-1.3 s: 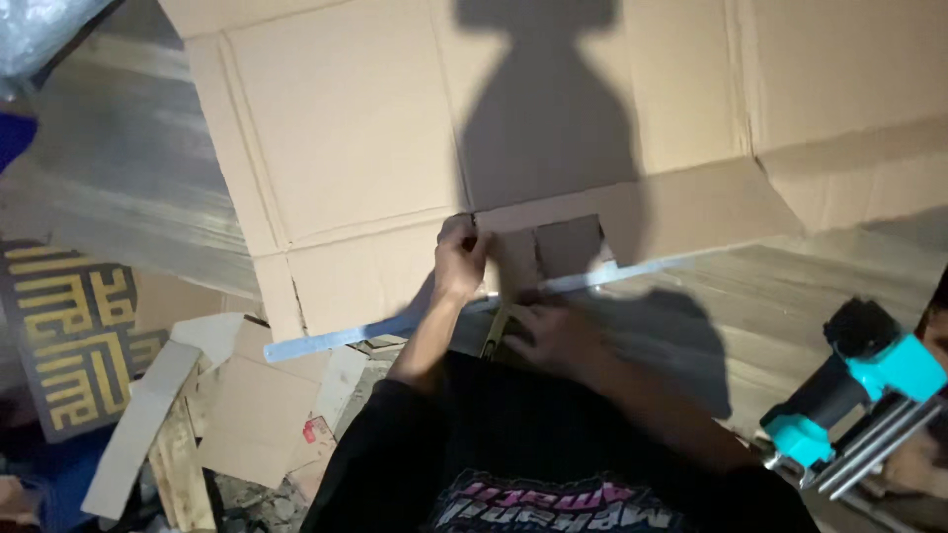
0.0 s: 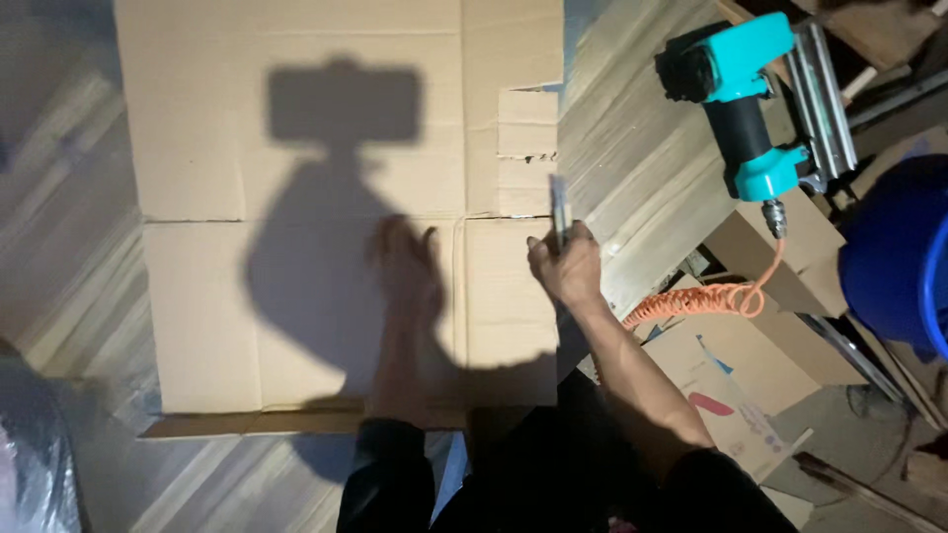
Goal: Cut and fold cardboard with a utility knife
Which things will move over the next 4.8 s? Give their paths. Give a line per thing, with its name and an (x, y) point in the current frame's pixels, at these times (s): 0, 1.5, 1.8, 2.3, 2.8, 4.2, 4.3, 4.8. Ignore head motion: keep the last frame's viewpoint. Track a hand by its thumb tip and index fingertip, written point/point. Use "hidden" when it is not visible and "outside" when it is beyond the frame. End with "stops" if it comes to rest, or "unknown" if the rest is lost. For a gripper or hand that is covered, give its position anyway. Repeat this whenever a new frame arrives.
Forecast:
large flattened cardboard sheet: (348, 185) (280, 279) stops
yellow and black utility knife: (560, 225) (457, 218) (460, 214) (468, 224) (493, 245) (508, 267) (560, 243) (521, 259)
left hand: (435, 235)/(407, 220) (451, 239)/(431, 204) (448, 242)/(431, 205) (448, 234)/(432, 204) (448, 234)/(426, 204) (511, 312)/(463, 265) (510, 310)/(461, 267) (504, 305)/(447, 269)
right hand: (529, 245)/(559, 241) (468, 245)/(473, 232) (473, 242)/(481, 220) (482, 245)/(487, 230) (493, 266)/(503, 251) (516, 306)/(525, 297) (532, 281)/(546, 270) (509, 278)/(517, 261)

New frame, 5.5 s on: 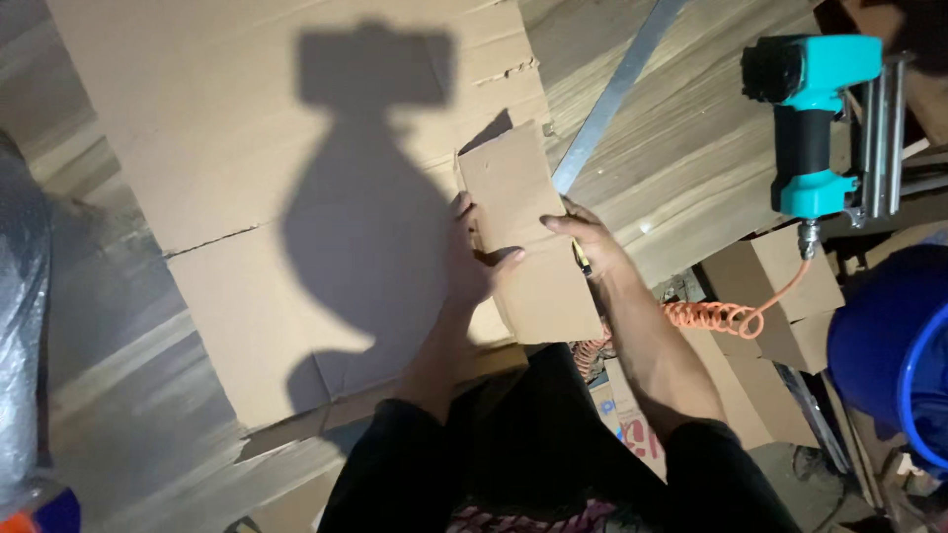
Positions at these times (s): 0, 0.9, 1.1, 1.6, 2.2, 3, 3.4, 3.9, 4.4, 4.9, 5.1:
large flattened cardboard sheet: (308, 166) (306, 175) (306, 180) (305, 186) (308, 181) (301, 180) (302, 183) (304, 183) (307, 179) (312, 192) (308, 195)
yellow and black utility knife: (579, 255) (636, 188) stops
left hand: (524, 257)/(476, 210) (525, 303)/(485, 253) (527, 311)/(489, 256) (534, 321)/(485, 258) (527, 214)/(484, 211) (521, 259)/(486, 260) (517, 267)/(489, 262) (505, 251)/(482, 257) (493, 239)/(472, 257) (501, 262)/(485, 280) (522, 306)/(491, 316)
right hand: (557, 226)/(547, 207) (517, 303)/(532, 273) (537, 301)/(538, 264) (556, 299)/(553, 260) (522, 208)/(518, 193) (538, 258)/(550, 227) (528, 289)/(519, 263) (520, 258)/(510, 231) (492, 255)/(489, 229) (496, 283)/(518, 248) (534, 347)/(521, 298)

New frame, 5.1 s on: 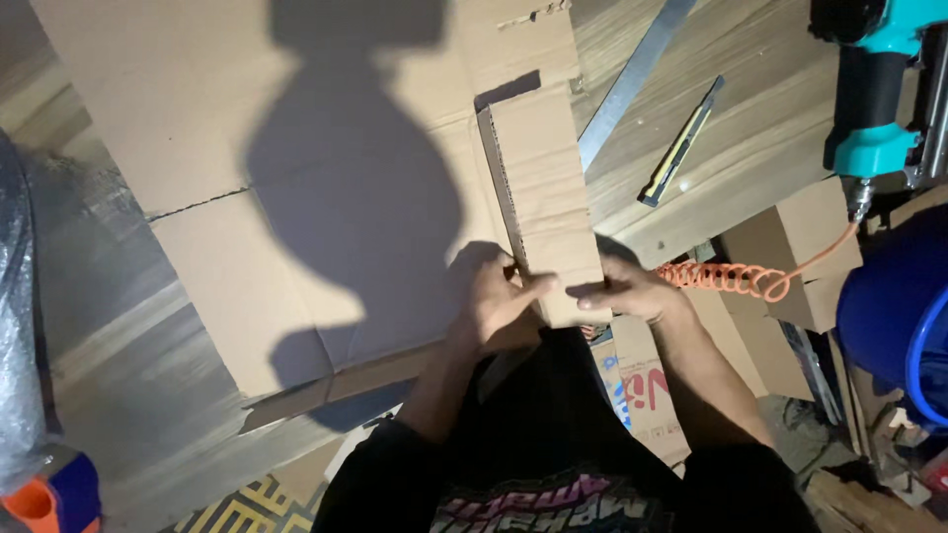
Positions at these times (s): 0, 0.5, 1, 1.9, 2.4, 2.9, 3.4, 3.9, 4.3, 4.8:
large flattened cardboard sheet: (314, 145) (278, 104) (274, 102) (266, 98) (241, 89) (247, 116) (265, 117) (261, 116) (258, 121) (273, 149)
left hand: (553, 272)/(517, 281) (511, 248)/(477, 253) (483, 248)/(467, 241) (478, 196)/(468, 206) (450, 221)/(426, 212) (469, 256)/(443, 222) (484, 229)/(457, 210) (494, 224)/(447, 199) (509, 246)/(453, 198) (485, 249)/(461, 211)
right hand: (566, 316)/(552, 263) (524, 229)/(516, 207) (506, 254)/(496, 240) (473, 241)/(500, 173) (463, 233)/(462, 220) (430, 163)/(436, 155) (432, 177)/(438, 103) (383, 179)/(400, 95) (387, 179)/(394, 85) (471, 261)/(466, 210)

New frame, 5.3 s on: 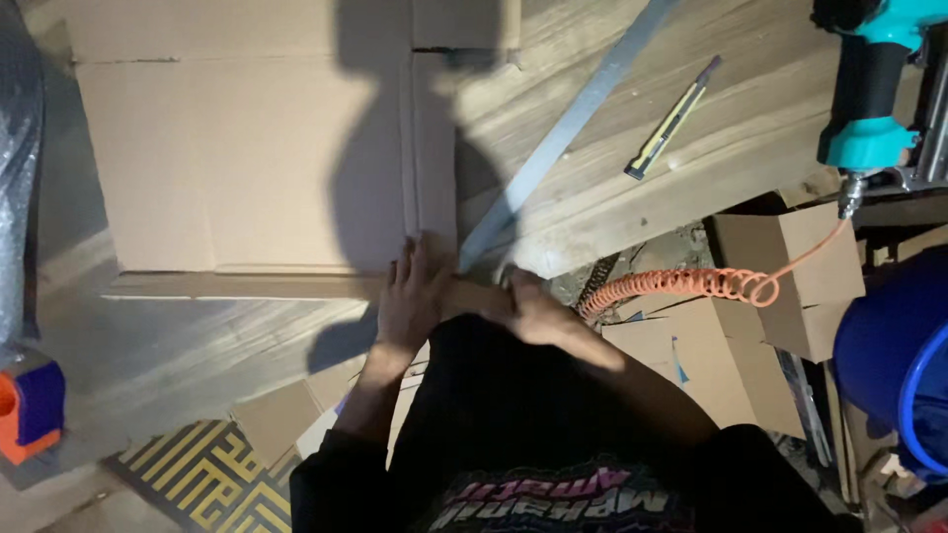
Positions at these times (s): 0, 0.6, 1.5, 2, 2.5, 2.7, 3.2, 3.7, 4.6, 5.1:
large flattened cardboard sheet: (274, 81) (346, 107) (338, 83) (348, 85) (415, 68) (425, 73) (405, 50) (369, 30) (370, 8) outside
left hand: (441, 286)/(453, 258) (526, 270)/(525, 234) (572, 269)/(558, 245) (577, 229)/(561, 197) (395, 254)/(348, 262) (384, 275)/(364, 254) (374, 261)/(358, 231) (410, 239)/(367, 192) (368, 179)/(378, 195) (360, 171)/(356, 154)
right hand: (489, 307)/(506, 283) (584, 265)/(582, 256) (537, 252)/(533, 243) (573, 222)/(563, 238) (660, 37)/(687, 24) (566, 98)/(631, 36) (414, 237)/(389, 196) (421, 250)/(403, 206) (411, 252)/(394, 192) (487, 184)/(479, 155)

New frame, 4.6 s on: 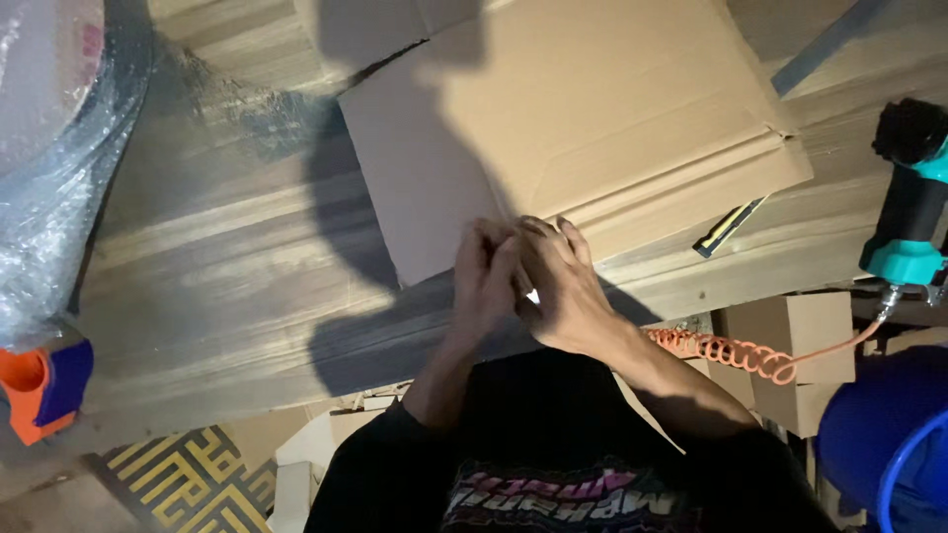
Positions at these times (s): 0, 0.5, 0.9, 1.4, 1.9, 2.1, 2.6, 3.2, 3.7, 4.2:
large flattened cardboard sheet: (541, 89) (580, 77) (579, 83) (585, 77) (584, 68) (578, 61) (563, 60) (558, 46) (523, 39) (531, 43)
left hand: (504, 234)/(509, 249) (501, 227)/(498, 211) (482, 211)/(468, 202) (521, 256)/(520, 245) (538, 265)/(522, 273) (543, 262)/(535, 281) (557, 250)/(554, 264) (487, 197)/(495, 204) (503, 186)/(488, 193) (435, 89)/(458, 117)
right hand: (516, 302)/(515, 246) (597, 251)/(587, 222) (570, 293)/(567, 252) (534, 285)/(599, 197) (541, 285)/(619, 194) (534, 286)/(613, 187) (532, 265)/(604, 188) (502, 235)/(563, 126) (504, 199)/(537, 133) (515, 217)/(559, 134)

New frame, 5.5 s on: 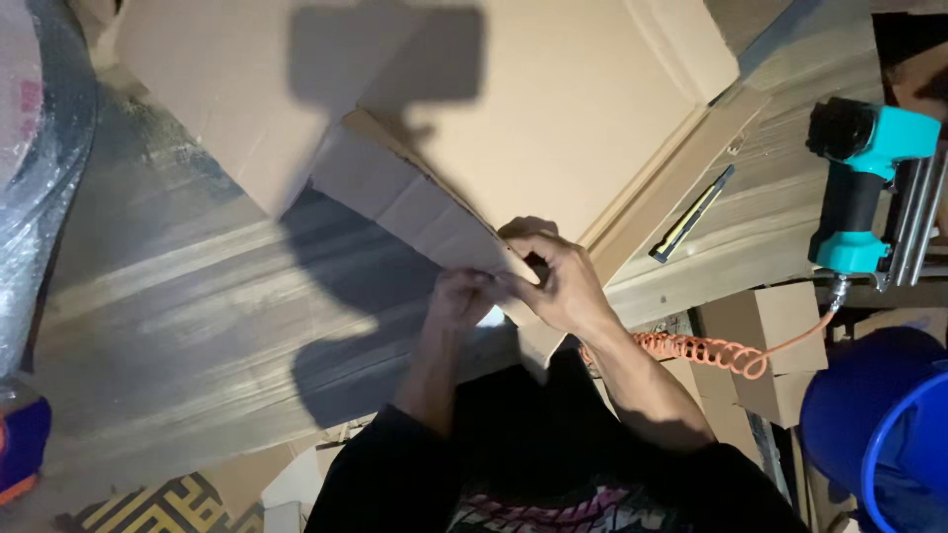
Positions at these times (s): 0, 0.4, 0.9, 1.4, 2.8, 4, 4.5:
large flattened cardboard sheet: (437, 104) (428, 103) (424, 118) (491, 67) (434, 127) stops
yellow and black utility knife: (692, 215) (692, 215) (692, 215) (725, 220) (356, 231) (288, 256) (347, 254)
left hand: (487, 272)/(477, 278) (477, 264)/(470, 264) (453, 264)/(425, 248) (561, 276)/(537, 249) (405, 262)/(376, 224) (455, 291)/(373, 227) (449, 285)/(374, 227)
right hand: (496, 279)/(498, 248) (516, 281)/(519, 239) (561, 248)/(581, 221) (688, 228)/(682, 220) (406, 231)/(411, 223) (357, 241)/(352, 212) (412, 255)/(403, 224)

